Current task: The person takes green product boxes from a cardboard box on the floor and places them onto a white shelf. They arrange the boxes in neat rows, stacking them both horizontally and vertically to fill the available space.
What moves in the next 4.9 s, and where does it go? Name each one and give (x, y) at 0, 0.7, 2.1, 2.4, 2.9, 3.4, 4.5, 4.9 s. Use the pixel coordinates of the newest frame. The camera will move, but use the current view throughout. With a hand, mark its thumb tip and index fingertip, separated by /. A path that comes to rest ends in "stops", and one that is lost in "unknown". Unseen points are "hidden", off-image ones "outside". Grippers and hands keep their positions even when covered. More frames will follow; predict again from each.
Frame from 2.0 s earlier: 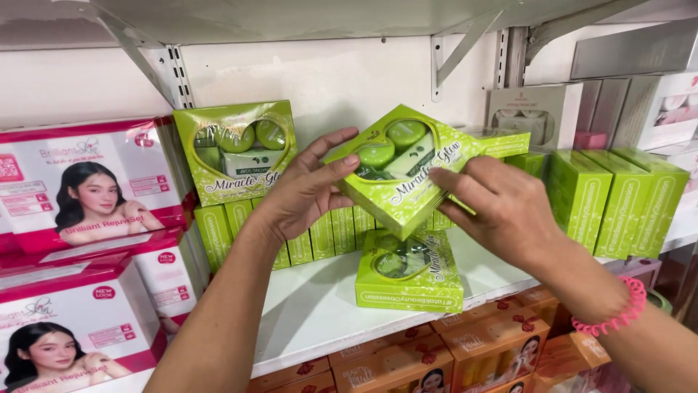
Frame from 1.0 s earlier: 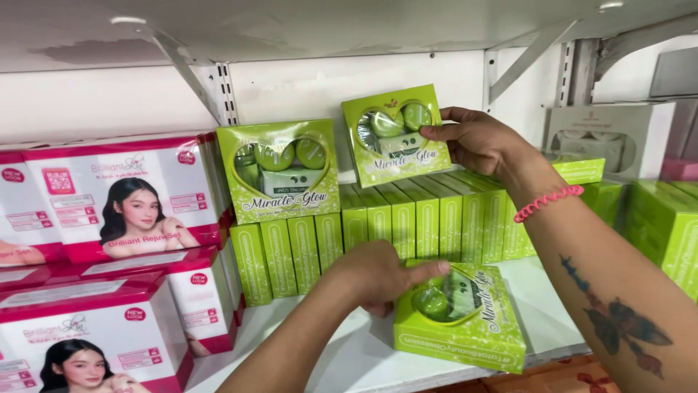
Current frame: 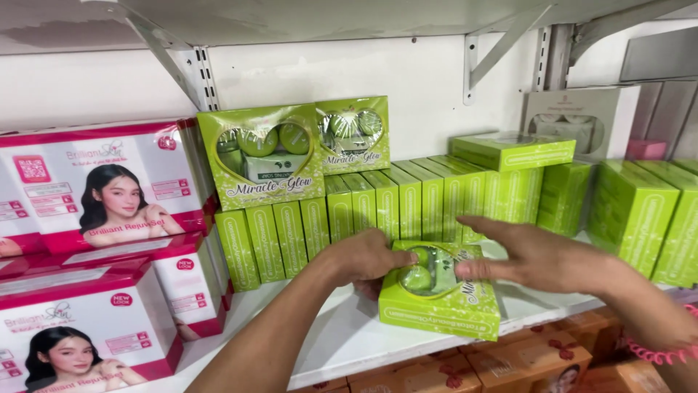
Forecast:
green Miracle Glow box: (440, 287) (483, 248) (351, 123) (331, 120) (331, 120) (331, 120) hidden hidden
green Miracle Glow box: (513, 151) (513, 151) (513, 151) (493, 147) (461, 146) (396, 119) (385, 115) (385, 120)
left hand: (420, 257)/(397, 274) (427, 261)/(434, 180) (410, 193)/(370, 160) (416, 186)/(389, 156) (395, 157)/(411, 177) (379, 154)/(362, 148) (348, 151)/(320, 103) (370, 153)/(331, 104)
right hand: (467, 272)/(466, 219) (512, 238)/(500, 206) (427, 150)/(424, 95) (508, 175)/(495, 142) (454, 193)/(453, 169) (416, 189)/(497, 125) (420, 109)/(415, 78) (413, 117)/(367, 106)

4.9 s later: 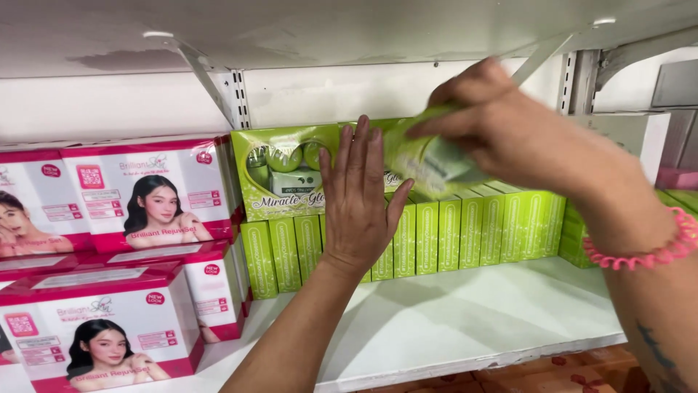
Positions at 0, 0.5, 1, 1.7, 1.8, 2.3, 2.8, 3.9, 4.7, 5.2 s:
green Miracle Glow box: (436, 155) (409, 165) (391, 165) (391, 158) (388, 156) (385, 155) (379, 160) (379, 160) hidden hidden
green Miracle Glow box: outside outside outside outside outside outside outside (567, 238) (399, 164) (389, 168)
left hand: (410, 181)/(376, 133) (392, 182)/(354, 144) (383, 188)/(352, 142) (390, 192)/(353, 151) (391, 194)/(354, 152) (407, 216)/(377, 162) (473, 227)/(449, 167) (515, 249)/(498, 236) (380, 199)/(353, 155) (378, 199)/(351, 156)
right hand: (457, 148)/(411, 136) (415, 169)/(473, 98) (409, 188)/(427, 143) (414, 185)/(435, 166) (411, 181)/(432, 170) (403, 191)/(432, 183) (632, 225)/(684, 169) (661, 230)/(669, 177) (425, 178)/(446, 134) (407, 191)/(451, 143)

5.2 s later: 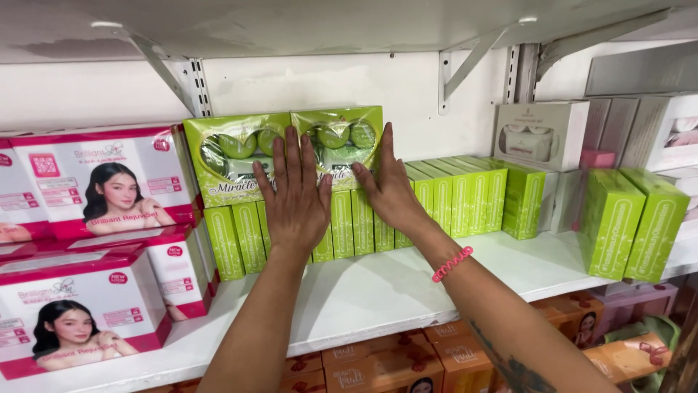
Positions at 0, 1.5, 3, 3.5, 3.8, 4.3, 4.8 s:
green Miracle Glow box: (611, 223) (611, 223) (469, 218) (448, 214) (443, 217) (454, 200) (457, 123)
green Miracle Glow box: (653, 224) (653, 224) (522, 144) (414, 125) (401, 132) (410, 125) (410, 125)
left hand: (329, 176)/(302, 136) (497, 234)/(490, 196) (447, 223)/(421, 205) (422, 224)/(405, 209) (417, 226)/(399, 213) (419, 207)/(409, 192) (409, 185)/(403, 148)
right hand: (355, 168)/(394, 125) (577, 205)/(611, 161) (546, 155)/(538, 138) (432, 132)/(435, 119) (414, 140)/(421, 125) (469, 124)/(456, 119) (476, 135)/(475, 109)

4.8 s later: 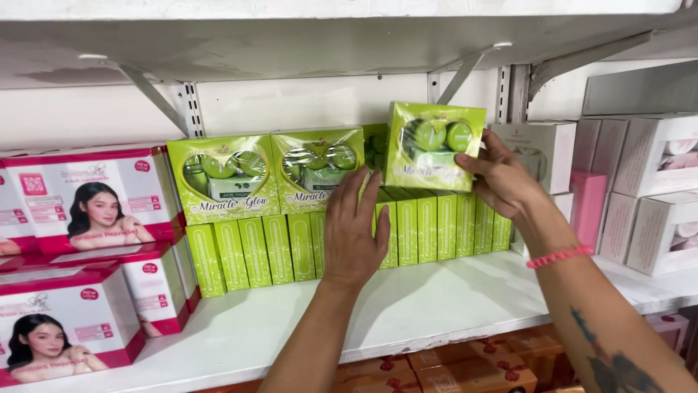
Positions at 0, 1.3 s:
green Miracle Glow box: (434, 147) (410, 159)
left hand: (385, 209)/(376, 172) (457, 259)/(429, 203)
right hand: (456, 158)/(457, 132) (546, 340)/(558, 281)

